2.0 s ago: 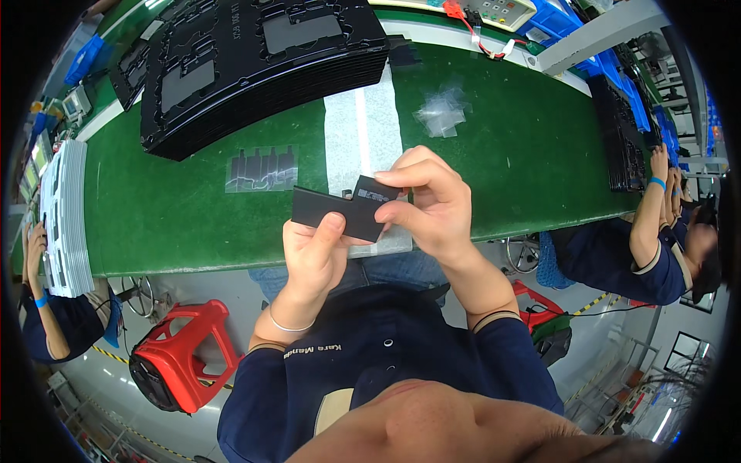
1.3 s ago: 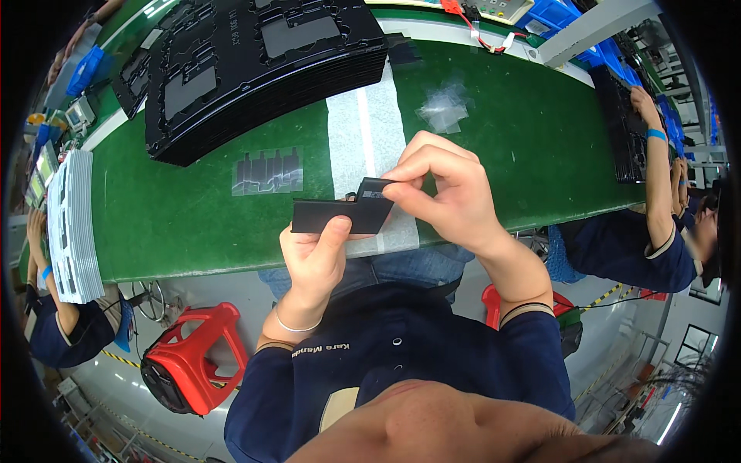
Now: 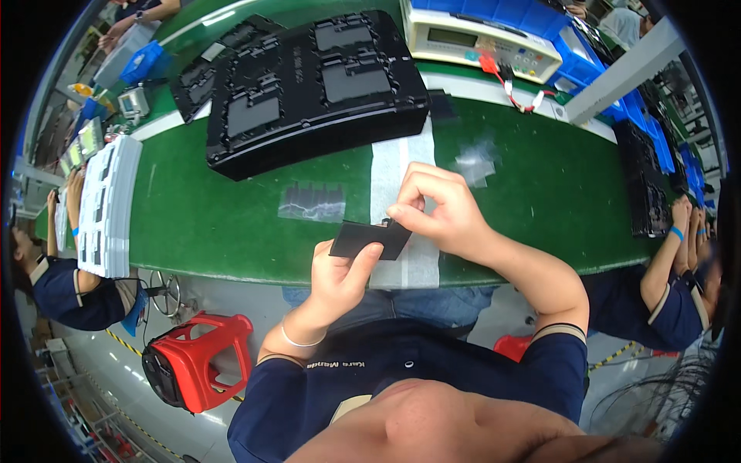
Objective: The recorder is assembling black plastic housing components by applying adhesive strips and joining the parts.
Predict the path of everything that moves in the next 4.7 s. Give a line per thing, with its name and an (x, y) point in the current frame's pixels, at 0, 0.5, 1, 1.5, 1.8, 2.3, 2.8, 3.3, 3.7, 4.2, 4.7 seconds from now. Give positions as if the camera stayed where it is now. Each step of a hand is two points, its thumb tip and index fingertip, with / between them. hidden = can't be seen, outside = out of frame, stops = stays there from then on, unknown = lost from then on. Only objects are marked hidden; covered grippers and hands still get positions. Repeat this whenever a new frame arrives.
black molded plastic tray: hidden outside outside outside outside (298, 62) (297, 76) (307, 82) stops
clear sheet of black adhesive strips: (313, 201) (313, 201) (313, 201) (313, 201) (313, 201) (313, 201) (313, 201) (318, 205) (355, 205) (374, 227) (390, 210)
black L-shaped housing part: hidden hidden hidden hidden (285, 14) (232, 103) (242, 119) (251, 113) stops
left hand: (375, 247)/(380, 234) (242, 61)/(239, 51) outside outside (255, 13)/(256, 13) (208, 103)/(201, 92) (208, 115)/(188, 103) (305, 224)/(306, 189) (352, 224)/(350, 185) (374, 223)/(378, 203) (371, 189)/(376, 163)
right hand: (393, 215)/(403, 214) (405, 211)/(405, 203) (388, 278)/(387, 274) (390, 276)/(390, 271) (391, 273)/(390, 268) (386, 258)/(386, 254) (390, 255)/(390, 253) (397, 238)/(397, 236) (395, 215)/(373, 198) (405, 242)/(400, 234) (470, 160)/(474, 153)

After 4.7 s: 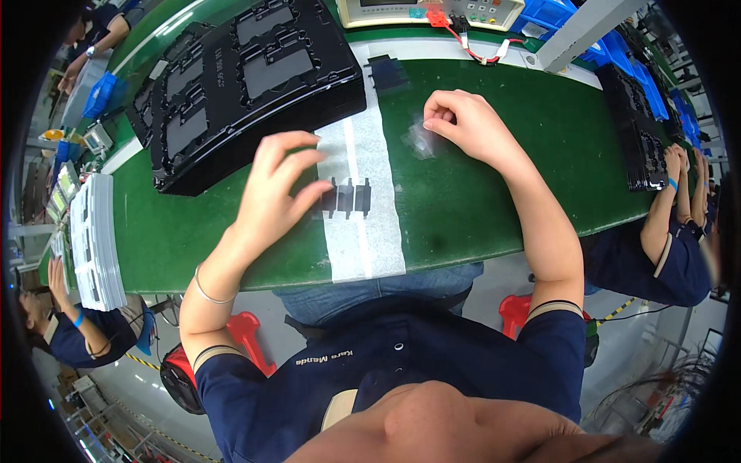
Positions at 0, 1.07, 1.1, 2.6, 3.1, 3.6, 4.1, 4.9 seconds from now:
black L-shaped housing part: hidden (323, 159) (324, 169) (351, 191) (407, 188) (417, 202) (408, 211) hidden
left hand: (319, 180)/(316, 153) (285, 140)/(281, 118) (292, 150)/(289, 128) (336, 205)/(347, 210) (338, 248)/(350, 210) (335, 258)/(349, 219) (336, 253)/(349, 224) (337, 253)/(350, 225)
right hand: (429, 128)/(432, 119) (353, 151)/(351, 131) (347, 159)/(346, 144) (386, 211)/(358, 166) (420, 241)/(414, 217) (429, 246)/(399, 201) (421, 252)/(390, 207) unknown

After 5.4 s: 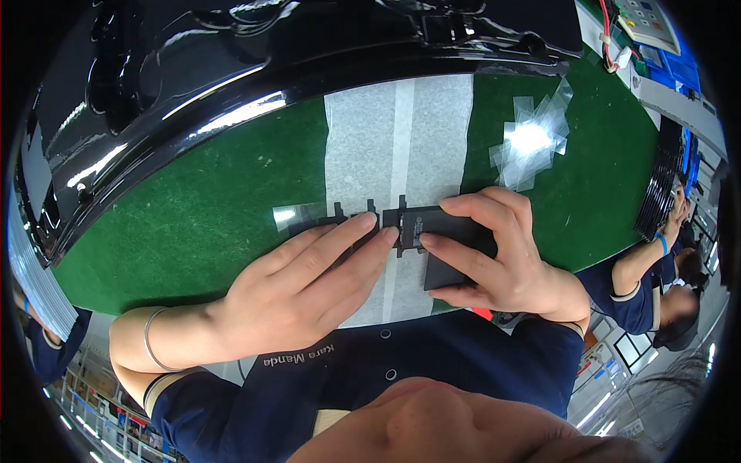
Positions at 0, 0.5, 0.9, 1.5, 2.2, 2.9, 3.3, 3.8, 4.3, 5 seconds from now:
clear sheet of black adhesive strips: (348, 218) (344, 218) (344, 218) (452, 202) (369, 270) (424, 243) stops
black L-shaped housing part: hidden (445, 235) (443, 234) (450, 279) (353, 317) (352, 323) (382, 341) (417, 351) (413, 302) (385, 335)

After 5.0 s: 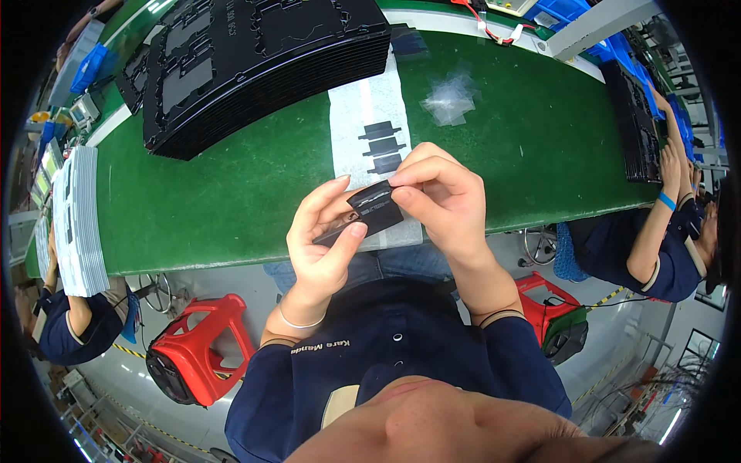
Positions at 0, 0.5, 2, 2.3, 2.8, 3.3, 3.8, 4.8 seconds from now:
clear sheet of black adhesive strips: (383, 147) (383, 147) (383, 147) (383, 147) (383, 147) (383, 147) (383, 147) (360, 156)
black L-shaped housing part: (367, 213) (361, 213) (349, 207) (344, 206) (349, 206) (349, 201) (332, 200) hidden
left hand: (359, 228)/(338, 178) (369, 222)/(340, 202) (318, 209)/(343, 200) (316, 211)/(339, 200) (325, 212)/(345, 202) (323, 206)/(345, 197) (323, 198)/(323, 181) (356, 157)/(362, 125)
right hand: (391, 197)/(392, 178) (361, 243)/(373, 176) (370, 224)/(377, 171) (380, 191)/(389, 169) (388, 182)/(396, 180) (391, 174)/(389, 179) (398, 187)/(400, 166) (407, 139)/(382, 138)

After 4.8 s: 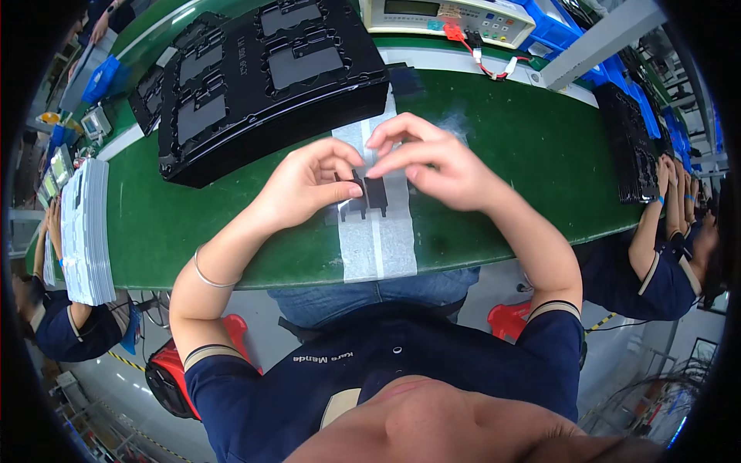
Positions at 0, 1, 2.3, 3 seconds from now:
clear sheet of black adhesive strips: (360, 194) (369, 214) (358, 211) (358, 211)
left hand: (356, 195)/(363, 166) (362, 213)/(363, 195) (170, 103)/(174, 99) (163, 107)/(154, 100)
right hand: (402, 180)/(379, 180) (405, 211)/(383, 201) (447, 138)/(456, 121) (428, 145)/(426, 123)

